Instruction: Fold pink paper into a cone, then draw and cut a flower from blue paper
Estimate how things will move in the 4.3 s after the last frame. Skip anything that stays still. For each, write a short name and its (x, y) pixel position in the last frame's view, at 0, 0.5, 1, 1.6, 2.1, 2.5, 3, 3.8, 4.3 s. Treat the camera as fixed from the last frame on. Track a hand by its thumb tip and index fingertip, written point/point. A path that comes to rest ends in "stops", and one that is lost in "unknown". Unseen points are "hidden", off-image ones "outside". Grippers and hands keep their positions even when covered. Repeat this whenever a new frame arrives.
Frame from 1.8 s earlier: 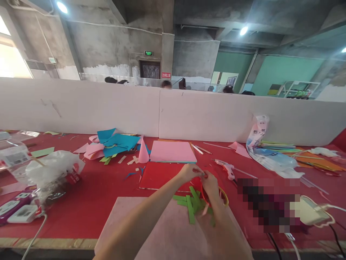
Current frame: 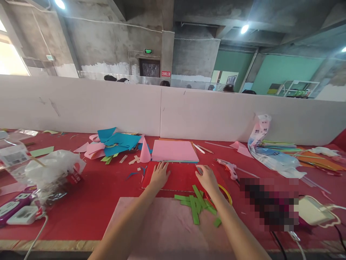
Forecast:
yellow-handled scissors: (220, 189) (212, 184) (224, 184) stops
right hand: (198, 172)/(198, 167) (205, 177)/(205, 177) (208, 172)/(208, 168) (194, 175)/(194, 171) (178, 158)/(180, 152) (181, 160)/(177, 156) (178, 160)/(180, 159) (181, 160)/(177, 157) (185, 155)/(180, 153)

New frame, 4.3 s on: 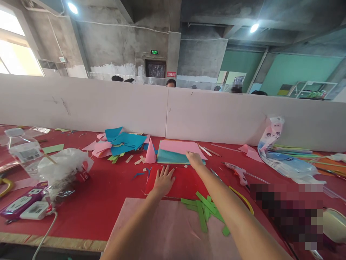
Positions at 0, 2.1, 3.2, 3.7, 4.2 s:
light blue paper sheet: (174, 157) (181, 178) (185, 187) (178, 169) (194, 175)
right hand: (191, 157)/(186, 154) (203, 174)/(202, 175) (208, 173)/(204, 169) (207, 169)/(197, 170) (209, 172)/(209, 167)

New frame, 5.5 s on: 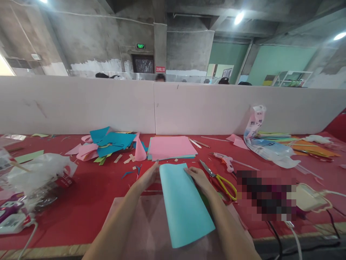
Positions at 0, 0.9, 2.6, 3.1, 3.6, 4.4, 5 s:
light blue paper sheet: (184, 204) (187, 216) (188, 217) (188, 218) (189, 218) (190, 223) (190, 223)
left hand: (158, 160)/(169, 168) (169, 177)/(170, 178) (172, 177)/(170, 180) (171, 178)/(170, 180) (172, 179)/(170, 181) (174, 177)/(174, 180) (174, 178)/(174, 180)
right hand: (186, 169)/(188, 176) (180, 176)/(182, 181) (180, 175)/(181, 178) (180, 176)/(180, 180) (181, 176)/(182, 180) (177, 180)/(179, 184) (177, 180)/(180, 184)

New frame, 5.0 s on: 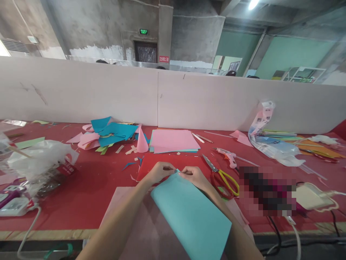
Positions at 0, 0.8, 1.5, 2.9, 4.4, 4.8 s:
light blue paper sheet: (192, 215) (191, 216) (192, 216) (187, 189) (185, 186) (182, 184)
left hand: (177, 171)/(177, 173) (176, 171)/(175, 173) (177, 171)/(176, 173) (166, 159)/(161, 162) (170, 164)/(169, 169) (172, 165)/(170, 169)
right hand: (180, 173)/(182, 177) (182, 174)/(182, 178) (181, 174)/(182, 178) (193, 159)/(192, 163) (197, 158)/(195, 162) (198, 157)/(196, 160)

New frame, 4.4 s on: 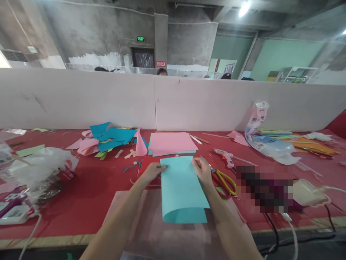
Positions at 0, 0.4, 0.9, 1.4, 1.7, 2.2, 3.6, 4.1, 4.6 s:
light blue paper sheet: (183, 187) (180, 185) (180, 182) (180, 178) (178, 178) (183, 173) (186, 170) (192, 216) (186, 210)
left hand: (168, 166)/(167, 171) (170, 168)/(168, 172) (171, 168)/(169, 173) (169, 165)/(163, 172) (166, 167)/(166, 170) (169, 168)/(167, 169) (168, 164)/(168, 168) (164, 161)/(169, 170) (174, 174)/(171, 177)
right hand: (194, 160)/(192, 163) (195, 159)/(193, 161) (197, 158)/(195, 161) (200, 157)/(198, 158) (199, 159)/(197, 159) (205, 157)/(203, 158) (210, 157)/(208, 158) (191, 162)/(191, 158) (184, 166)/(184, 170)

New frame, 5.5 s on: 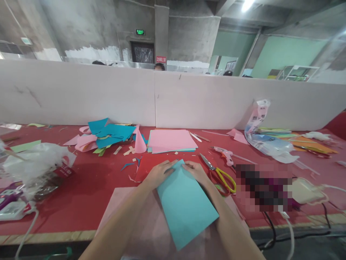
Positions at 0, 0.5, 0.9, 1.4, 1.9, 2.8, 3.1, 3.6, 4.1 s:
light blue paper sheet: (185, 203) (187, 203) (187, 203) (187, 198) (187, 198) (186, 207) (186, 208) (186, 209) (184, 195)
left hand: (174, 169)/(178, 160) (174, 169)/(178, 160) (174, 170)/(177, 160) (173, 169)/(176, 160) (173, 167)/(177, 162) (171, 167)/(173, 169) (171, 167)/(173, 169) (171, 168)/(174, 170) (166, 165)/(163, 168)

